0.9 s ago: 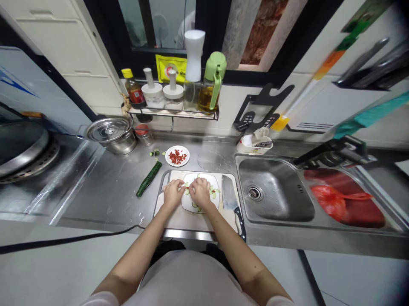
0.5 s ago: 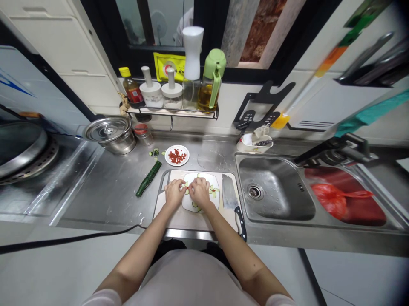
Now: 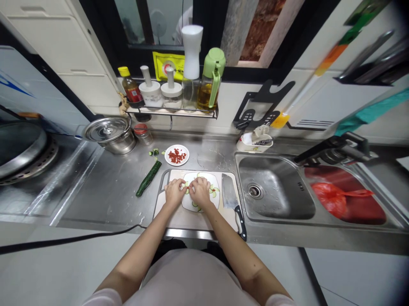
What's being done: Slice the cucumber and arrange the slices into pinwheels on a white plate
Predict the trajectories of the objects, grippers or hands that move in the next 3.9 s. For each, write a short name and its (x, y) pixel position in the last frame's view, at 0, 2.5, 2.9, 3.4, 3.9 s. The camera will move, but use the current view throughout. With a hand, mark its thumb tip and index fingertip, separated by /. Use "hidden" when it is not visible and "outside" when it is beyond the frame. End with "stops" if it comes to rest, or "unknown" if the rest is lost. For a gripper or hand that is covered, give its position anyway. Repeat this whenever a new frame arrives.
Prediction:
white plate with cucumber pinwheels: (201, 192) (200, 192) (201, 192) (204, 194) (209, 199)
left hand: (185, 186)/(185, 184) (184, 201)/(182, 194) (184, 202)/(183, 195) (184, 208)/(179, 196) (189, 210)/(185, 199)
right hand: (191, 186)/(191, 187) (215, 206)/(217, 198) (217, 206)/(219, 198) (226, 213)/(228, 201) (219, 208)/(218, 207)

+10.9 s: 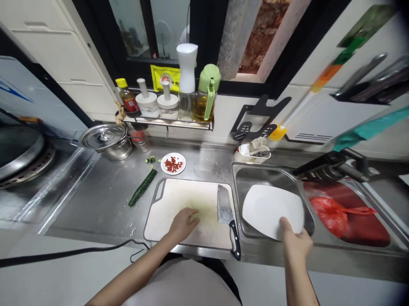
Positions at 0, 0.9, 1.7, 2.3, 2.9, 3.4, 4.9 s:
empty white square plate: (273, 212) (211, 174) (204, 167) stops
long dark green cucumber: (143, 187) (143, 187) (143, 187) (143, 187) (142, 189) (143, 185) (170, 211)
cleaver with black handle: (228, 217) (228, 217) (228, 217) (228, 217) (228, 217) (228, 215) (220, 213)
left hand: (196, 218)/(197, 212) (196, 180)/(193, 176) (188, 175)/(188, 170) (190, 174)/(189, 169) (156, 174)/(156, 170) (151, 180)/(148, 172) (176, 212)/(183, 202)
right hand: (281, 218)/(284, 222) (223, 178)/(224, 176) (215, 173)/(218, 172) (216, 172)/(222, 169) (233, 211)/(236, 212) (229, 223)/(235, 220) (222, 221)/(221, 220)

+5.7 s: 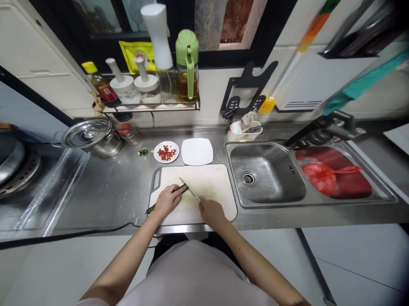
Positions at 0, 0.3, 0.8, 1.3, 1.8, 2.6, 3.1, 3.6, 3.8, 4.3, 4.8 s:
cleaver with black handle: (196, 196) (195, 196) (194, 197) (193, 194) (193, 193) (193, 193) (188, 187) (192, 194) (188, 187) (192, 193) (203, 191)
right hand: (201, 203)/(200, 202) (201, 205)/(199, 202) (201, 205)/(198, 203) (199, 202)/(197, 201) (199, 201)/(197, 200) (199, 201)/(196, 200) (194, 193)/(191, 192) (199, 198)/(197, 198) (196, 194)/(194, 194) (201, 199)/(198, 198) (209, 197)/(208, 195)

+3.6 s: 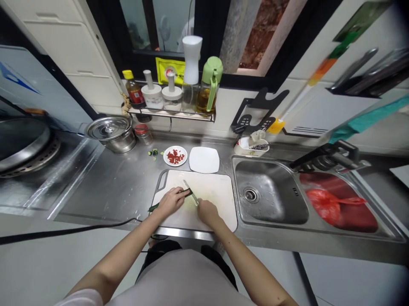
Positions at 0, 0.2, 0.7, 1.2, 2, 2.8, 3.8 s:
cleaver with black handle: (196, 199) (193, 192) (196, 198) (207, 198) (207, 198) (212, 200) (213, 199)
thin cucumber slice: hidden hidden hidden hidden (195, 186) (174, 175) (173, 174)
left hand: (183, 197)/(190, 191) (183, 197)/(190, 192) (182, 197)/(190, 192) (184, 195)/(186, 189) (192, 185)/(192, 177) (172, 175)/(173, 173) (169, 172)/(169, 171)
right hand: (201, 205)/(199, 205) (199, 201)/(196, 200) (203, 205)/(201, 205) (212, 204)/(210, 203) (211, 205)/(211, 193) (219, 209)/(219, 199) (220, 208)/(219, 200)

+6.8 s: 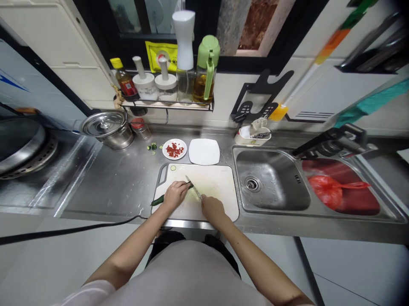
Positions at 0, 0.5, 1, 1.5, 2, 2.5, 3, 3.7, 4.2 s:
cleaver with black handle: (199, 195) (196, 191) (194, 189) (198, 194) (193, 186) (197, 192) (195, 188) (205, 194) (208, 195)
left hand: (188, 188)/(191, 186) (188, 188)/(191, 185) (188, 188)/(191, 185) (188, 188)/(191, 185) (188, 188)/(191, 185) (188, 188)/(191, 185) (188, 188)/(191, 185) (187, 190)/(191, 187) (192, 182)/(194, 178)
right hand: (205, 201)/(203, 202) (202, 197)/(199, 197) (201, 195)/(198, 196) (204, 201)/(202, 201) (199, 193)/(197, 191) (204, 199)/(202, 199) (202, 196)/(199, 195) (213, 201)/(211, 200) (214, 203)/(213, 192)

